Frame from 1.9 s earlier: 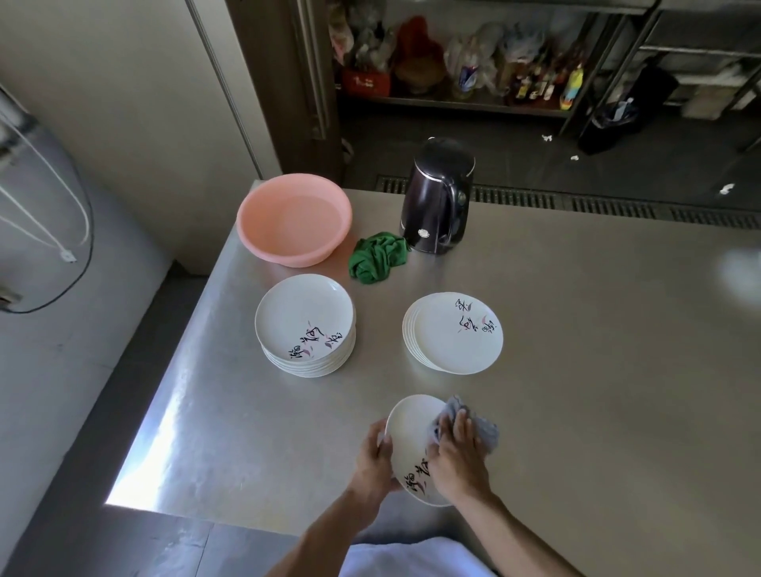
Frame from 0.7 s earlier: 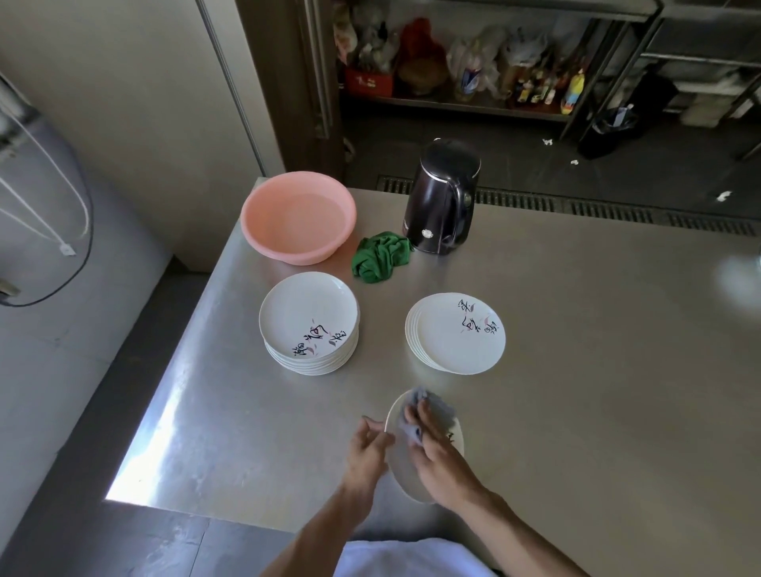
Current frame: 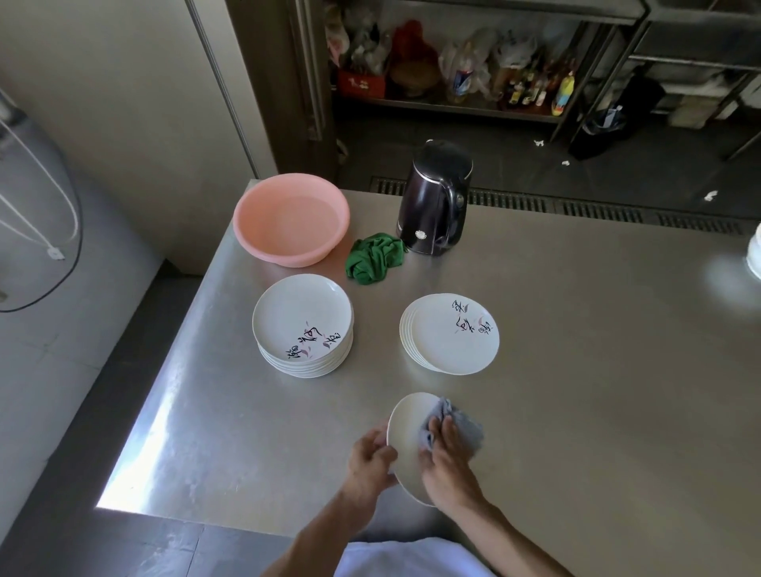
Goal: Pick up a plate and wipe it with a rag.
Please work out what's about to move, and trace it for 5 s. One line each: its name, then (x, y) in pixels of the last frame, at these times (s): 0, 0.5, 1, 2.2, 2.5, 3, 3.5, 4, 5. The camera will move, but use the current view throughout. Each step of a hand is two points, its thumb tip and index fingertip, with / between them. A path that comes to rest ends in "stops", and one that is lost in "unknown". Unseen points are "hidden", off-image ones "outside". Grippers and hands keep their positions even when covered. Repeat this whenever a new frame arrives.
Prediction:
white plate with calligraphy: (424, 449) (433, 458) (437, 462) (426, 455) (415, 447) (424, 413) (410, 433) (407, 447) (409, 459)
gray-blue rag: (452, 428) (418, 429) (433, 425) (455, 421) (454, 424) (410, 418) (479, 394) (436, 429) (410, 401)
left hand: (391, 461)/(405, 431) (402, 455)/(409, 425) (407, 457)/(414, 438) (393, 454)/(392, 426) (383, 443)/(394, 414) (377, 406)/(390, 413) (373, 415)/(379, 430) (373, 425)/(385, 434) (391, 433)/(407, 424)
right hand: (427, 440)/(440, 412) (404, 458)/(405, 422) (406, 454)/(421, 416) (429, 431)/(438, 408) (434, 443)/(442, 415) (409, 430)/(408, 423) (470, 395)/(460, 402) (421, 465)/(419, 423) (399, 420)/(399, 394)

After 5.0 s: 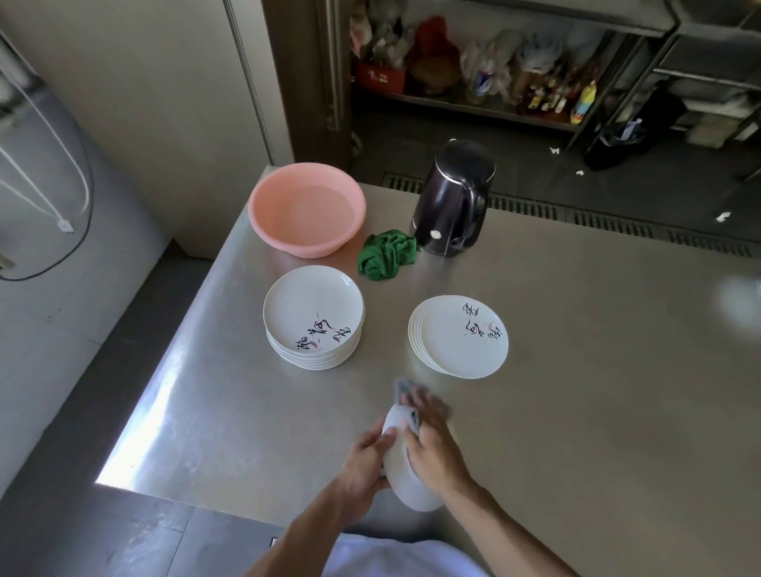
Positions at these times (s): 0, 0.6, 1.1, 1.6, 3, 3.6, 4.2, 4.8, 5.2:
white plate with calligraphy: (413, 458) (419, 455) (415, 432) (423, 458) (407, 457) (389, 421) (420, 433) (443, 403) (448, 344)
gray-blue rag: (416, 401) (424, 406) (439, 401) (408, 413) (439, 422) (407, 432) (484, 411) (454, 377) (530, 368)
left hand: (396, 431)/(413, 423) (404, 445)/(412, 432) (406, 447)/(404, 431) (413, 447)/(415, 435) (402, 449)/(403, 431) (385, 416)/(393, 410) (375, 414)/(392, 413) (394, 388)/(415, 388) (409, 346)/(418, 337)
right hand: (405, 419)/(405, 393) (407, 429)/(408, 398) (433, 400)/(430, 386) (396, 444)/(390, 412) (429, 425)/(435, 404) (398, 480)/(407, 429) (472, 416)/(471, 399) (425, 403)/(433, 371) (555, 371)/(539, 367)

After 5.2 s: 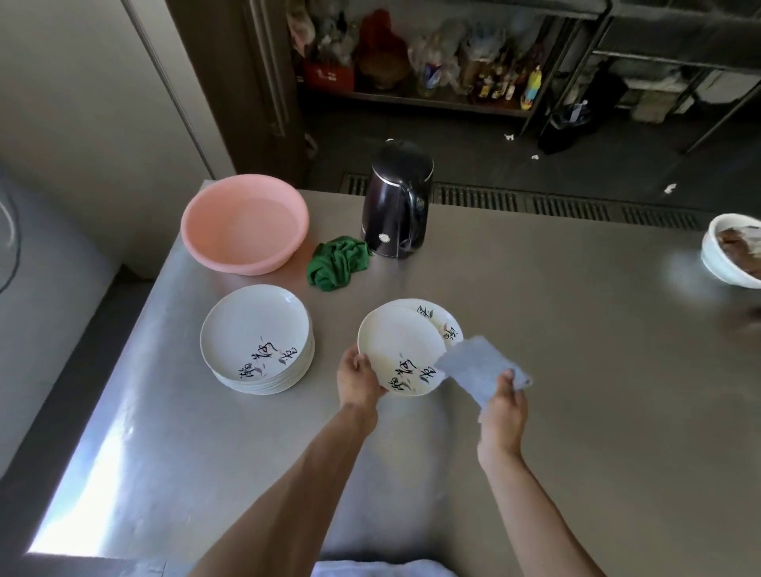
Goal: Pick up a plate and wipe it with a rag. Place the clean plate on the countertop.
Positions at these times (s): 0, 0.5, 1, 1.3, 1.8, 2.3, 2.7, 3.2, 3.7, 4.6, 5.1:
white plate with calligraphy: (402, 351) (415, 340) (408, 335) stops
white plate with calligraphy: (254, 333) (254, 333) (254, 333) (254, 333) (259, 332) (262, 332) (364, 409) (382, 463) (385, 458) (380, 457) (398, 470)
gray-blue rag: (482, 369) (471, 357) (465, 337) (396, 311) (311, 352) (318, 360) (379, 369) (410, 440) (412, 435) (408, 429) (383, 435)
left hand: (361, 359)/(370, 349) (379, 352)/(376, 336) (383, 352)/(371, 335) (336, 317)/(331, 294) (206, 346)/(214, 336) (209, 338)/(208, 328) (309, 393)/(328, 374) (339, 447)/(357, 431) (343, 440)/(359, 425) (347, 465)/(349, 450) (367, 479)/(378, 435)
right hand: (506, 370)/(491, 366) (474, 344)/(462, 348) (460, 334)/(450, 330) (407, 303)/(398, 305) (317, 331)/(309, 343) (326, 335)/(316, 342) (354, 392)/(358, 360) (386, 471)/(391, 434) (390, 463)/(397, 428) (380, 450)/(391, 420) (370, 469)/(373, 433)

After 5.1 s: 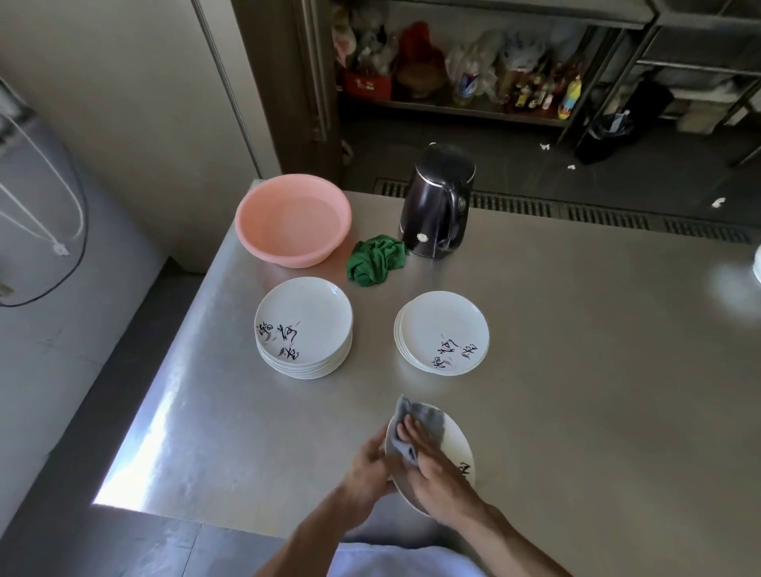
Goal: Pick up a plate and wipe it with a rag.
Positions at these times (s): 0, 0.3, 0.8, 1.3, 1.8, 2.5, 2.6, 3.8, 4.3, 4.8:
white plate with calligraphy: (430, 459) (422, 461) (425, 463) (424, 461) (419, 466) (411, 454) (421, 466) (421, 456) (428, 460) (422, 463)
gray-blue rag: (415, 426) (412, 422) (446, 425) (437, 430) (407, 423) (429, 423) (401, 428) (414, 427) (399, 415) (418, 421)
left hand: (401, 465)/(412, 424) (391, 450)/(383, 444) (395, 469)/(409, 428) (393, 464)/(402, 433) (387, 444)/(380, 445) (379, 453)/(387, 441) (385, 452)/(378, 449) (388, 463)/(404, 429) (399, 455)/(388, 450) (397, 468)/(409, 430)
right hand: (402, 458)/(405, 424) (398, 444)/(401, 413) (422, 445)/(434, 419) (409, 447)/(426, 418) (388, 449)/(399, 414) (409, 443)/(422, 413) (393, 460)/(392, 422) (398, 454)/(397, 419) (396, 440)/(388, 426) (410, 447)/(408, 418)

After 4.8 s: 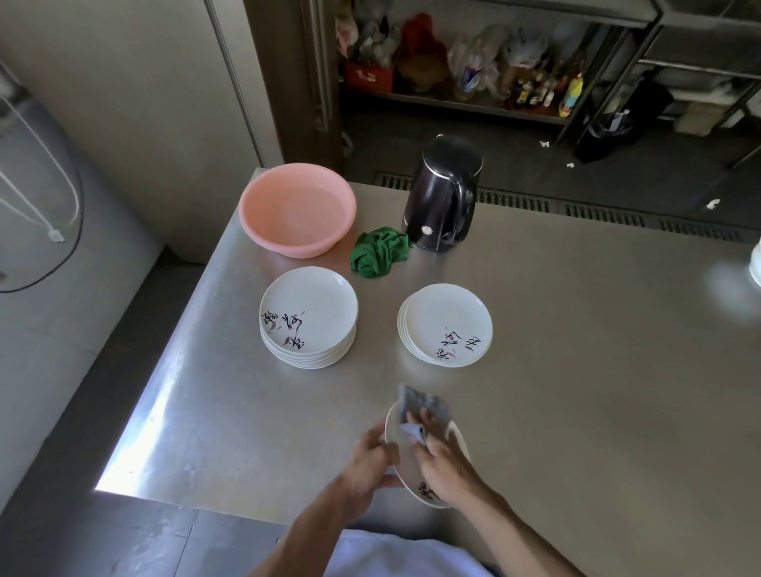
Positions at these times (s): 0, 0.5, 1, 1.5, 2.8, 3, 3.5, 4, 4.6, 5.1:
white plate with calligraphy: (428, 452) (413, 442) (408, 406) (411, 424) (416, 445) (411, 448) (402, 457) (413, 462) (403, 444) (405, 447)
gray-blue rag: (422, 412) (443, 418) (397, 414) (479, 401) (396, 404) (426, 403) (406, 404) (395, 419) (426, 399) (417, 394)
left hand: (403, 456)/(414, 420) (378, 449)/(376, 428) (376, 397)/(387, 392) (363, 410)/(383, 415) (387, 429)/(403, 424) (385, 429)/(401, 431) (393, 436)/(396, 431) (399, 450)/(405, 439) (392, 440)/(395, 421) (400, 435)/(405, 416)
right hand: (414, 436)/(412, 408) (428, 440)/(439, 414) (417, 441)/(396, 413) (473, 404)/(463, 399) (399, 431)/(394, 401) (417, 413)/(421, 390) (400, 423)/(405, 392) (389, 447)/(381, 414) (417, 412)/(421, 388) (410, 412)/(410, 384)

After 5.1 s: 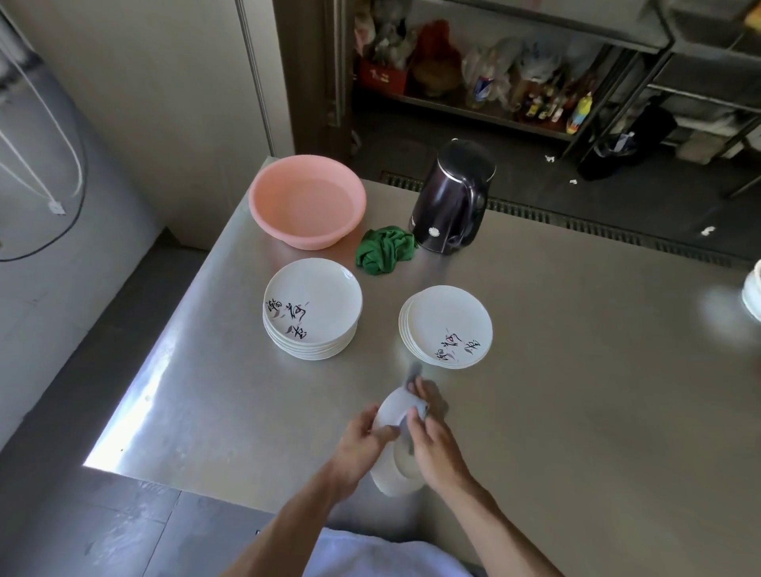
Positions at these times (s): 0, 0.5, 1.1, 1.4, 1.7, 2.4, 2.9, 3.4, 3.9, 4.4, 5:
white plate with calligraphy: (402, 443) (414, 446) (404, 442) (403, 439) (402, 443) (401, 425) (388, 399) (415, 421) (419, 401) (430, 358) (440, 321)
gray-blue rag: (417, 391) (401, 405) (437, 406) (414, 399) (405, 400) (419, 390) (409, 406) (468, 398) (406, 393) (423, 360) (454, 412)
left hand: (398, 431)/(404, 412) (397, 435)/(401, 417) (395, 427)/(401, 414) (406, 427)/(410, 423) (398, 422)/(405, 403) (393, 422)/(403, 399) (382, 401)/(379, 380) (373, 404)/(384, 405) (377, 380)/(397, 396) (385, 348)/(404, 355) (406, 342)/(415, 340)
right hand: (409, 409)/(410, 381) (397, 437)/(394, 403) (427, 410)/(426, 395) (408, 414)/(407, 384) (395, 422)/(395, 388) (408, 404)/(413, 376) (394, 444)/(406, 406) (461, 401)/(454, 393) (389, 433)/(381, 397) (415, 396)/(405, 372) (468, 405)/(462, 413)

